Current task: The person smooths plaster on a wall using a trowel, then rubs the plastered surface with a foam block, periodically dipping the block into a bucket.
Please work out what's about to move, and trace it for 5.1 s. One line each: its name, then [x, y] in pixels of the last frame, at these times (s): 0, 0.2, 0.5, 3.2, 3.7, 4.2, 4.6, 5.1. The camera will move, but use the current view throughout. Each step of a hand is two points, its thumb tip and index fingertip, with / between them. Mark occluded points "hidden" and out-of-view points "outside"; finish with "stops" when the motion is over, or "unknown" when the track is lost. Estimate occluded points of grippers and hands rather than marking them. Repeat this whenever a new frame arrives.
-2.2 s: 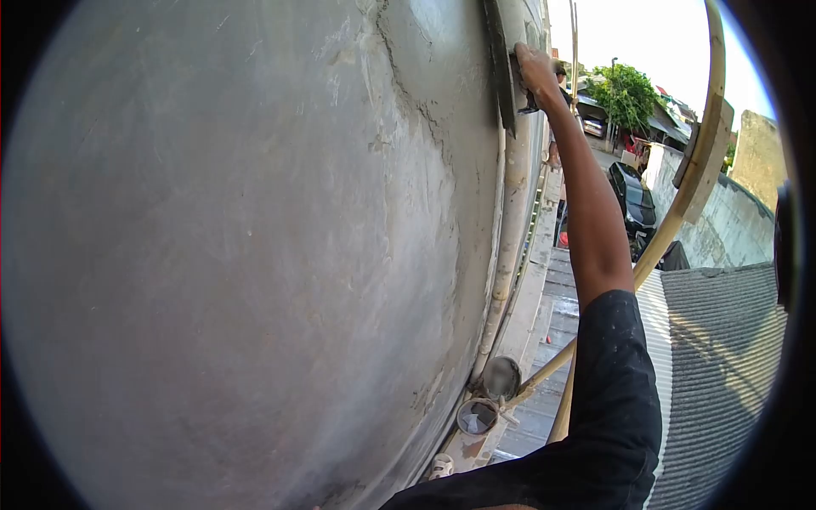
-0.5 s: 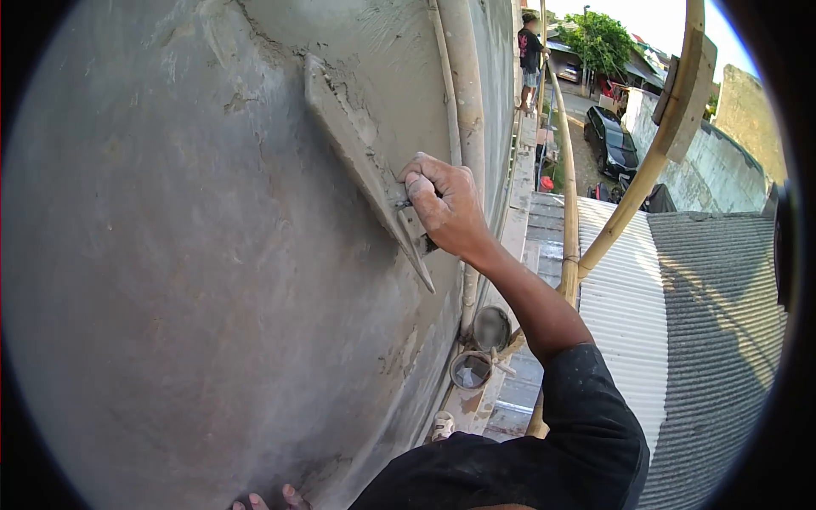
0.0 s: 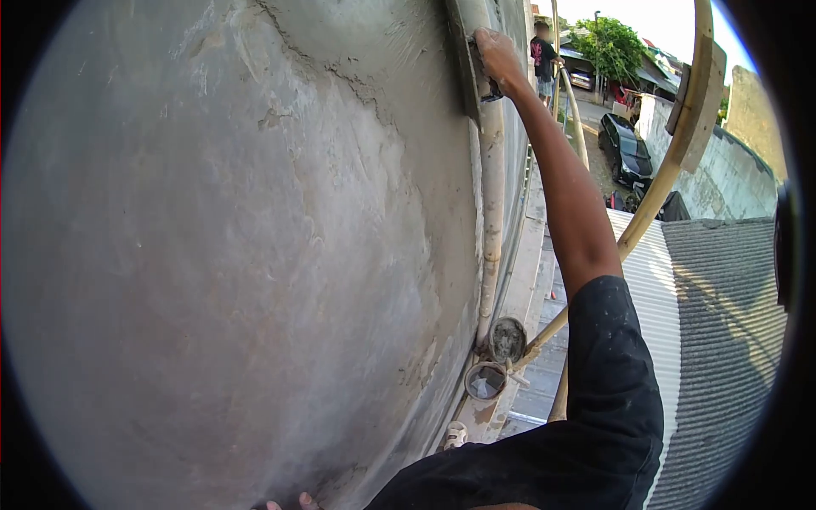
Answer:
rectangular steel plastering trowel: [469, 54] [453, 78] [414, 207] hidden hidden [486, 148] [496, 127] [473, 117]
right hand: [479, 31]/[474, 45] [465, 57]/[463, 72] [455, 198]/[449, 210] unknown

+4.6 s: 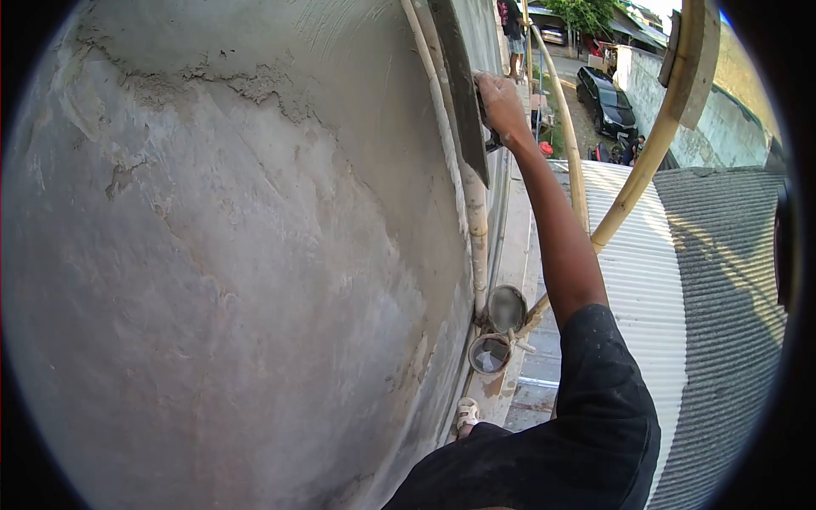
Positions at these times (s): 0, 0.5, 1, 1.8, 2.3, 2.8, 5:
rectangular steel plastering trowel: [463, 92] [434, 83] [389, 227] [419, 173] [457, 156] [429, 183] [511, 271]
left hand: [295, 505]/outside outside outside outside outside outside outside
right hand: [478, 74]/[470, 93] [450, 62]/[448, 78] [426, 204]/[439, 222] [442, 178]/[446, 189] [470, 143]/[469, 157] [444, 176]/[446, 186] [533, 262]/[511, 260]

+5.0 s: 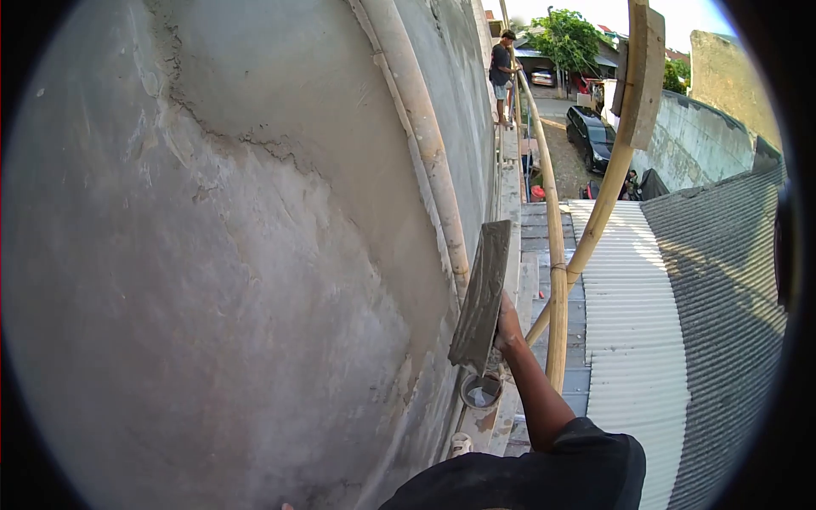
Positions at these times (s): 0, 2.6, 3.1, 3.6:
rectangular steel plastering trowel: [481, 296] [450, 342] [443, 328] [411, 307]
right hand: [500, 287]/[481, 287] [458, 336]/[447, 340] [453, 321]/[448, 331] [423, 300]/[420, 317]

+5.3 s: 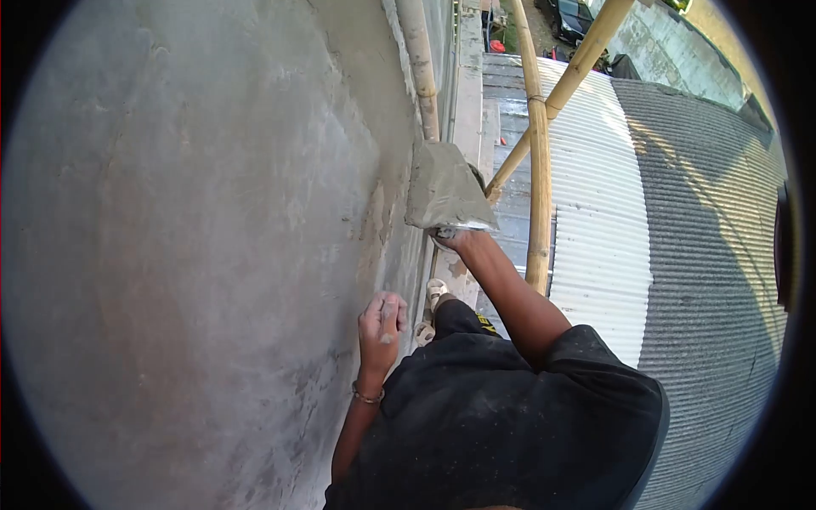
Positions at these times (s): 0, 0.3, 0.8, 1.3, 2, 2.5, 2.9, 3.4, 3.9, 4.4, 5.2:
rectangular steel plastering trowel: [446, 189] [464, 196] [467, 170] [461, 184] [460, 183] [459, 182] [458, 180] [459, 177] [466, 177] [461, 175] [468, 179]
wooden-handled scoop trowel: [477, 219] [477, 219] [477, 219] [476, 227] [480, 199] [469, 201] [475, 202] [472, 203] [484, 190] [471, 201] [472, 211]
left hand: [394, 301]/[402, 308] [449, 221]/[462, 233] [463, 177]/[467, 177] [456, 185]/[459, 186] [455, 182]/[457, 183] [454, 178]/[456, 180] [452, 176]/[454, 179] [454, 173]/[456, 176] [460, 174]/[461, 174] [458, 171]/[459, 174] [466, 174]/[459, 176]
right hand: [454, 180]/[439, 172] [463, 193]/[456, 194] [473, 180]/[470, 187] [468, 213]/[473, 212] [474, 202]/[480, 200] [465, 205]/[471, 200] [470, 203]/[478, 198] [468, 204]/[476, 199] [473, 194]/[477, 194] [465, 201]/[472, 199] [478, 211]/[479, 210]

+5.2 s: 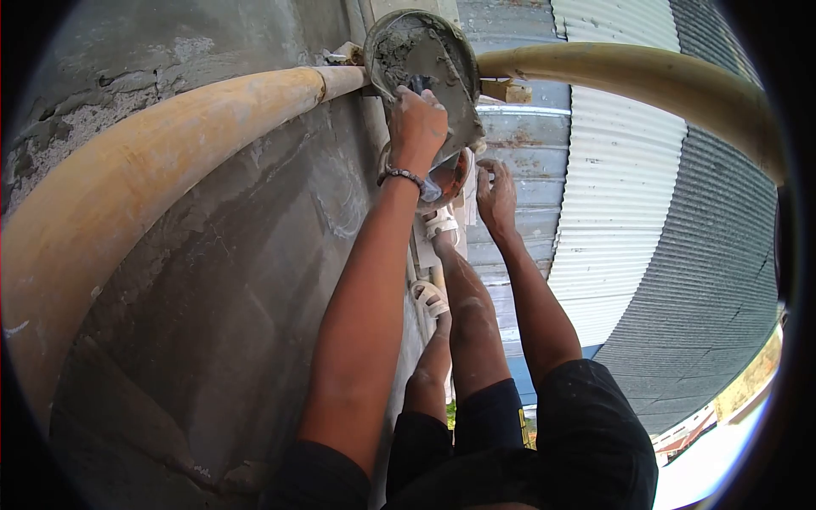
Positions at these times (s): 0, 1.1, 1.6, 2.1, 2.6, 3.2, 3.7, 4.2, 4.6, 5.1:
rectangular steel plastering trowel: [441, 99] [415, 77] stops
foam block: hidden hidden [421, 152] [422, 146] [421, 282] hidden hidden hidden hidden hidden
left hand: [431, 93]/[406, 91] [405, 213]/[376, 209] [407, 201]/[382, 197] [399, 207]/[374, 203] [345, 381]/[293, 362] unknown
right hand: [483, 170]/[484, 162] [402, 185]/[423, 167] [428, 157]/[428, 151] [417, 155]/[427, 149] [430, 260]/[394, 267] unknown

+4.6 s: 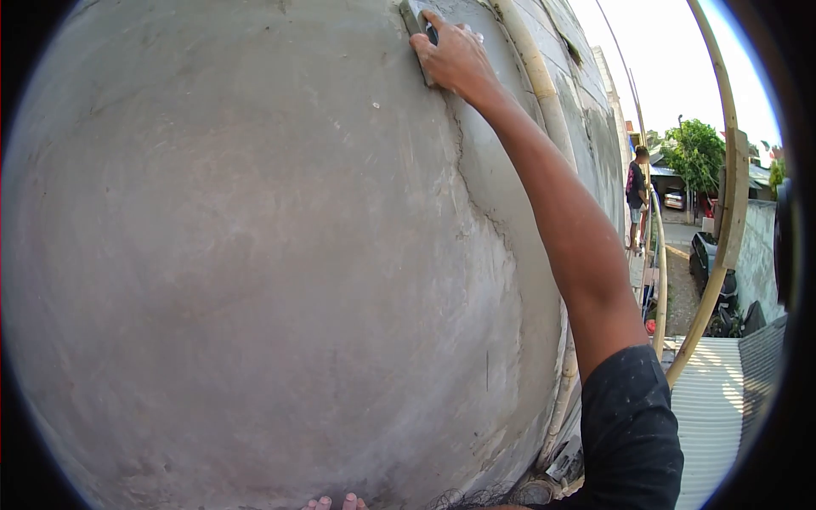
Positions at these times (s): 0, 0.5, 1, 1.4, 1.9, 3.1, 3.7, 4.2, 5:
foam block: [425, 38] [446, 128] [450, 126] [423, 42] [486, 250] [487, 234] [492, 241] [560, 482] [533, 504]
left hand: [356, 503]/[352, 499] [357, 503]/[352, 498] [356, 504]/[352, 497] [357, 499]/[352, 490] [358, 499]/[351, 492] [355, 498]/[350, 492] [358, 500]/[349, 493] [458, 506]/[471, 495] [516, 472]/[522, 464]
right hand: [414, 33]/[427, 10] [444, 130]/[452, 90] [451, 142]/[457, 99] [407, 9]/outside [483, 264]/[486, 223] [481, 249]/[487, 207] [495, 270]/[494, 225] [573, 470]/[562, 473] [537, 497]/[537, 504]

